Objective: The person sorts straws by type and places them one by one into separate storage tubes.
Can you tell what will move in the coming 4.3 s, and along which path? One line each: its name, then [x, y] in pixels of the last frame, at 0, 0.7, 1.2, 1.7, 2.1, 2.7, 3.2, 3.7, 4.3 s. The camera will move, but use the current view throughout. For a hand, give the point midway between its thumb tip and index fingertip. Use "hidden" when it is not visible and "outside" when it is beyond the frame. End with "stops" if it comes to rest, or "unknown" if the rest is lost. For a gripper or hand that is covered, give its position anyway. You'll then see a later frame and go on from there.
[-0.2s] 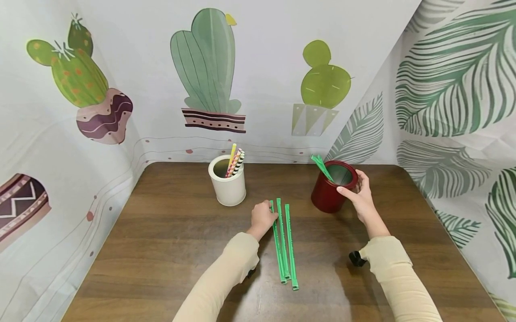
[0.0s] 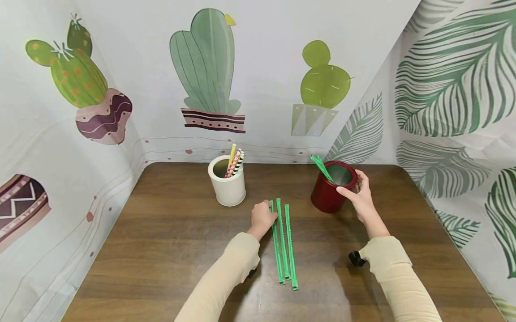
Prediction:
green wrapped straw: [277, 242] [269, 242] [281, 225] [290, 201] [296, 185] [296, 158] [300, 153] [313, 159] [322, 169]
left hand: [272, 212] [272, 209] [277, 190] [277, 168] [276, 156] [271, 139] [280, 137] [294, 142] [307, 155]

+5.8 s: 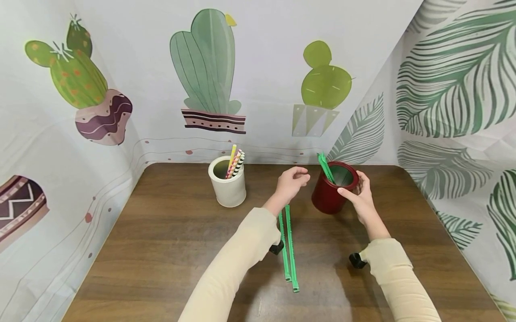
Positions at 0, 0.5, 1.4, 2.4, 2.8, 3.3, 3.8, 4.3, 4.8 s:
green wrapped straw: [284, 241] [284, 241] [284, 241] [284, 240] [280, 240] [279, 238] [281, 226] [289, 200] [292, 170]
left hand: [310, 174] [299, 192] [285, 210] [283, 213] [280, 214] [279, 209] [276, 194] [274, 173] [271, 146]

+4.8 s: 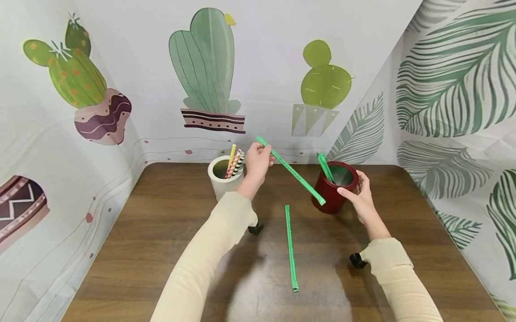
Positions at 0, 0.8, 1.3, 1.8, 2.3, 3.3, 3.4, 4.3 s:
green wrapped straw: [291, 170] [302, 151] [314, 156] [318, 159] [321, 168] [330, 178] [330, 179] hidden
left hand: [271, 146] [284, 130] [297, 137] [299, 142] [306, 151] [320, 167] [322, 168] [305, 184]

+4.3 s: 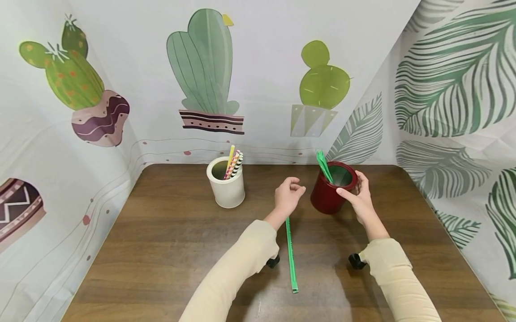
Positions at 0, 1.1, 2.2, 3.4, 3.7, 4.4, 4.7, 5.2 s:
green wrapped straw: [290, 249] [290, 249] [283, 248] [290, 233] [291, 227] [292, 191] [297, 177] [300, 159]
left hand: [304, 184] [291, 209] [288, 218] [284, 199] [283, 194] [275, 164] [275, 153] [275, 139]

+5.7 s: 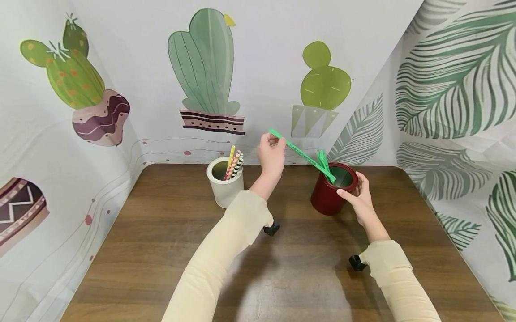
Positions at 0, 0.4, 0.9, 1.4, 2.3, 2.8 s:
green wrapped straw: [304, 156] [309, 159] [317, 167] [323, 174] hidden hidden
left hand: [283, 137] [289, 139] [300, 151] [310, 161] [327, 173] [319, 176]

